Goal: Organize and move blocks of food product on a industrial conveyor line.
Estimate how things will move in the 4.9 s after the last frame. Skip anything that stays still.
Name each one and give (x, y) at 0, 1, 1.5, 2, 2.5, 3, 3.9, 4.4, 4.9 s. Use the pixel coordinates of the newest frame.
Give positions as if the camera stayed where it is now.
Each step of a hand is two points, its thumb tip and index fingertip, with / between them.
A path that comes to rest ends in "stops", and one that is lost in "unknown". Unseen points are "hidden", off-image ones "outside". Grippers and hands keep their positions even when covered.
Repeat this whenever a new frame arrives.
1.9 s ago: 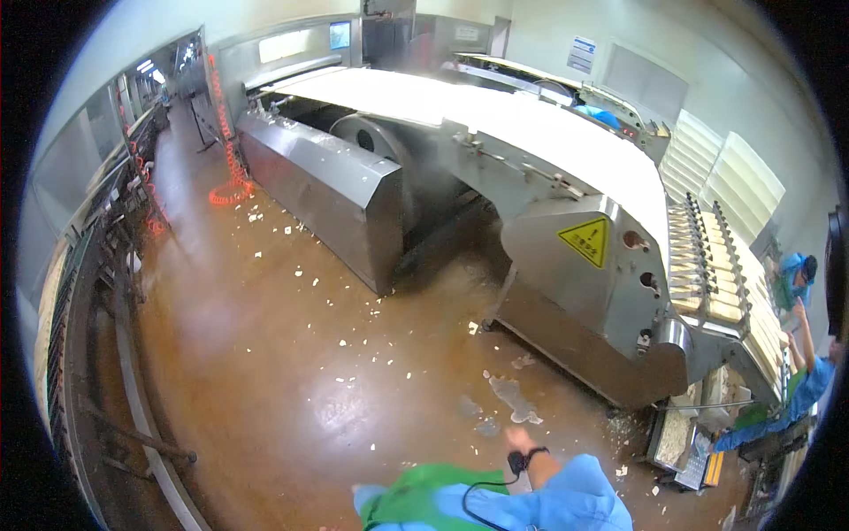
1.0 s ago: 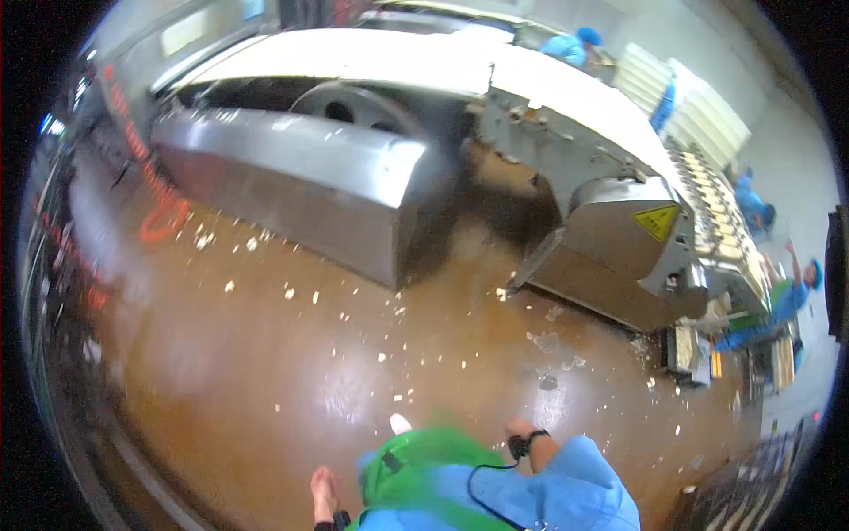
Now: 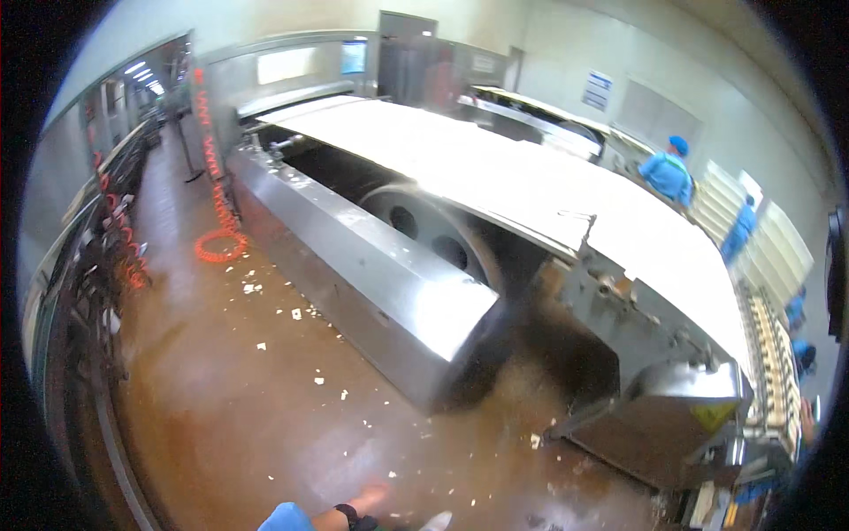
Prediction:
handful of broken cracker pieces: hidden (401, 158) (401, 158) (407, 165) (410, 159) (328, 163) (328, 203) (375, 204) (431, 290)
left hand: (389, 487)/(389, 482) (351, 219)/(349, 210) (387, 160)/(383, 151) (401, 171)/(401, 159) (408, 156)/(415, 156) (323, 161)/(336, 159) (317, 197)/(335, 196) (368, 209)/(376, 209) (452, 319)/(458, 328)
right hand: outside (406, 211)/(414, 202) (409, 165)/(422, 160) (409, 169)/(422, 171) (409, 160)/(415, 163) (329, 167)/(334, 157) (389, 157)/(390, 157) (358, 206)/(360, 204) (434, 315)/(441, 308)

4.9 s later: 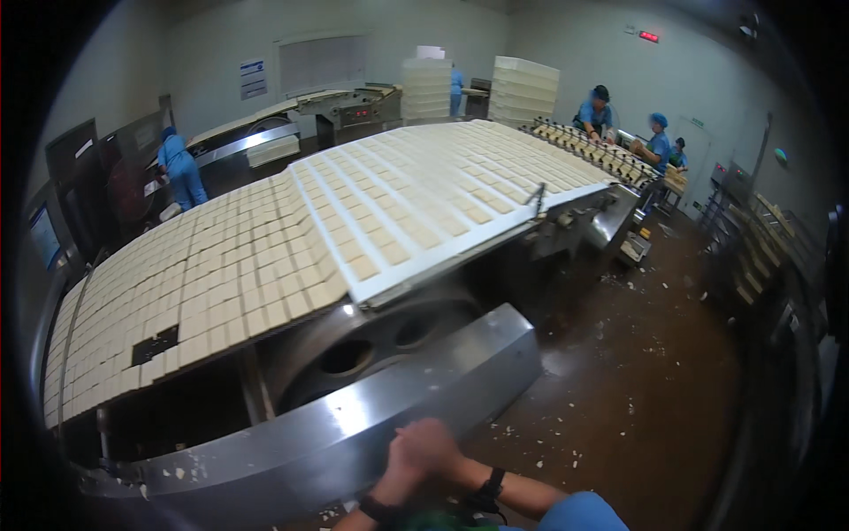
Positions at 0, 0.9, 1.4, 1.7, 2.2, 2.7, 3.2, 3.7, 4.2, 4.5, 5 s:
handful of broken cracker pieces: (351, 430) (572, 374) (548, 376) (550, 369) (537, 339) (518, 314) (496, 289) (481, 287) (474, 269) (460, 273) (421, 226)
left hand: (408, 424)/(423, 423) (572, 365)/(575, 367) (544, 370)/(547, 370) (543, 365)/(546, 364) (530, 339)/(531, 338) (516, 312)/(512, 313) (493, 291)/(492, 293) (485, 288)/(481, 288) (475, 269)/(473, 272) (461, 274)/(459, 276) (418, 230)/(418, 232)
right hand: (404, 447)/(399, 435) (620, 375)/(621, 365) (596, 387)/(594, 386) (586, 366)/(583, 365) (545, 319)/(541, 309) (532, 301)/(530, 290) (505, 283)/(502, 276) unknown

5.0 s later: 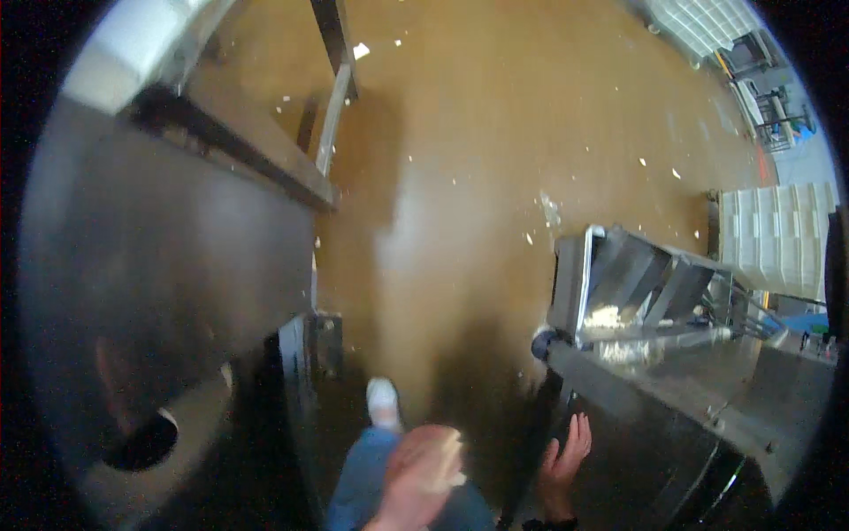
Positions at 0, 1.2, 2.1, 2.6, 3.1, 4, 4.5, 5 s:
right hand: (558, 441)/(576, 418) outside/(731, 7) unknown

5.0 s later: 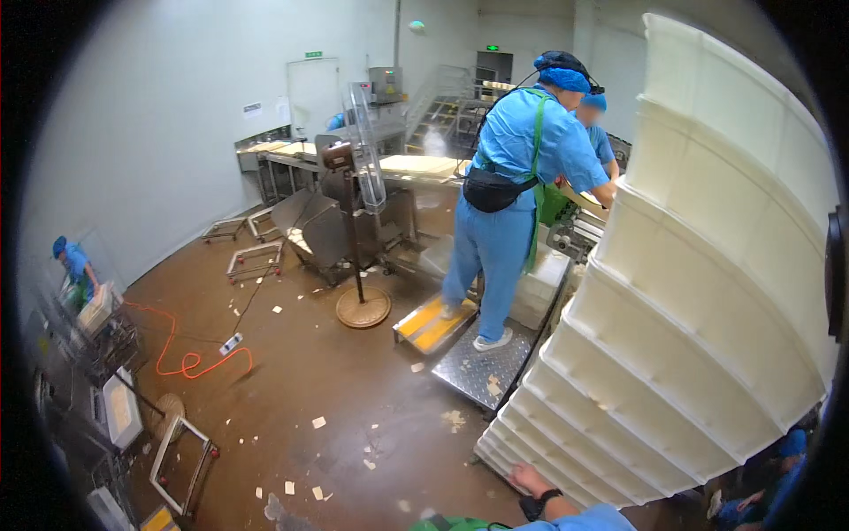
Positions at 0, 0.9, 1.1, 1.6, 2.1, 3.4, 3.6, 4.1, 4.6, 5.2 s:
left hand: outside (358, 320)/(361, 324) (361, 356)/(367, 363) (367, 337)/(372, 347) (374, 324)/(381, 335) (372, 360)/(376, 367) (375, 358)/(380, 366) (369, 350)/(373, 358) (355, 361)/(360, 368) (358, 377)/(360, 385)
right hand: (513, 473)/(511, 464) (508, 360)/(526, 349) (514, 325)/(532, 316) (555, 228)/(571, 220) (560, 231)/(578, 224) (535, 343)/(551, 340) (537, 345)/(553, 347) (536, 338)/(552, 341) (547, 316)/(564, 316) (575, 235)/(590, 229)

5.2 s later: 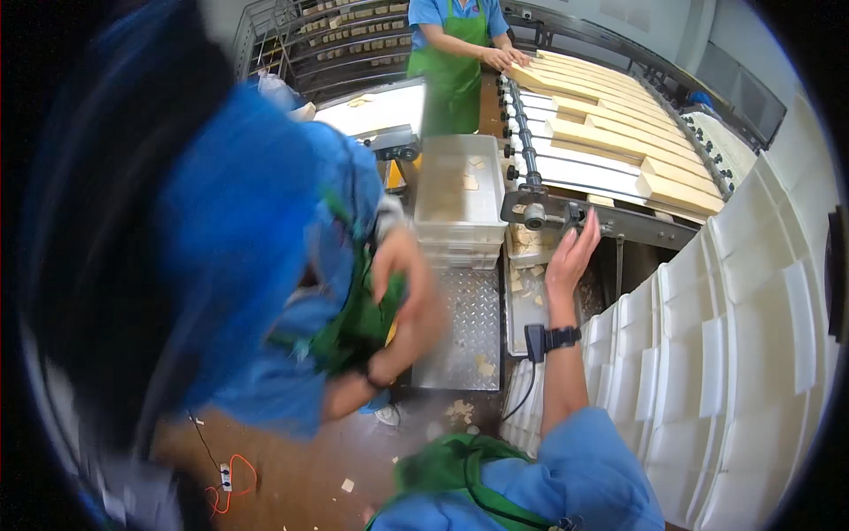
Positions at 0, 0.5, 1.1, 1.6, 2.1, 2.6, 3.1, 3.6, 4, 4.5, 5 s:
long row of stacked crackers: hidden (220, 163) (220, 163) (220, 163) (220, 163) (220, 163) (220, 163) (220, 163) (220, 163) (296, 80) (278, 79)
left hand: (366, 484)/(372, 484) (367, 493)/(372, 492) (391, 483)/(394, 483) (390, 469)/(389, 467) (384, 482)/(383, 481) (376, 485)/(376, 486) (359, 436)/(359, 435) (352, 303)/(352, 304) (320, 181)/(310, 181) (309, 155)/(293, 157) (311, 152)/(294, 152)
right hand: (574, 230)/(595, 210) (484, 202)/(502, 181) (543, 209)/(563, 190) (545, 211)/(562, 195) (539, 209)/(560, 192) (542, 212)/(562, 195) (550, 213)/(568, 198) (555, 227)/(565, 216) (520, 130)/(528, 118) (336, 107)/(331, 99) (324, 117)/(329, 115)

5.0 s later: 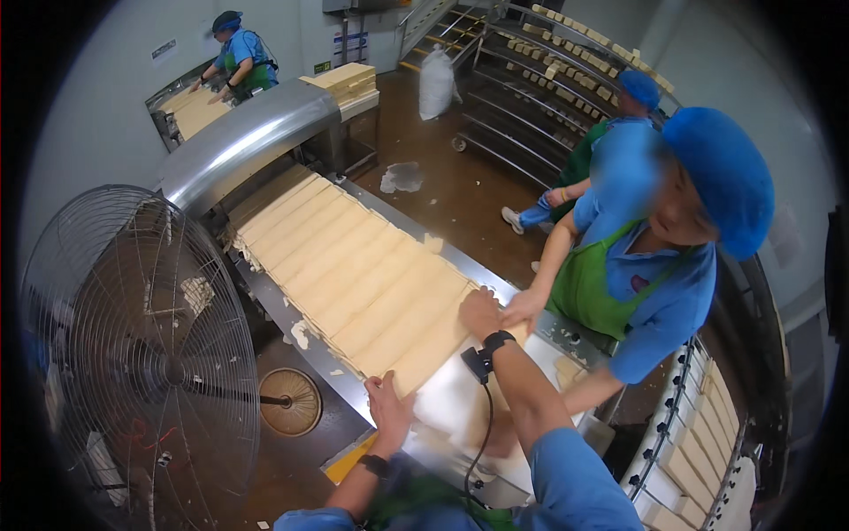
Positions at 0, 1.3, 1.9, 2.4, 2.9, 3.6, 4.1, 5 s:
long row of stacked crackers: (435, 345) (504, 392) (641, 516) outside outside outside stops
long row of stacked crackers: (407, 331) (407, 331) (407, 331) (407, 331) (407, 331) (407, 331) (459, 356) (529, 406)
left hand: (412, 396)/(390, 374) (444, 416)/(444, 370) (562, 476)/(590, 463) outside outside (559, 468)/(573, 452) (429, 411)/(405, 386) (490, 442)/(473, 409)
right hand: (465, 304)/(473, 299) (528, 379)/(533, 384) (621, 519)/(631, 523) outside outside outside (501, 347)/(513, 327) (552, 389)/(565, 391)

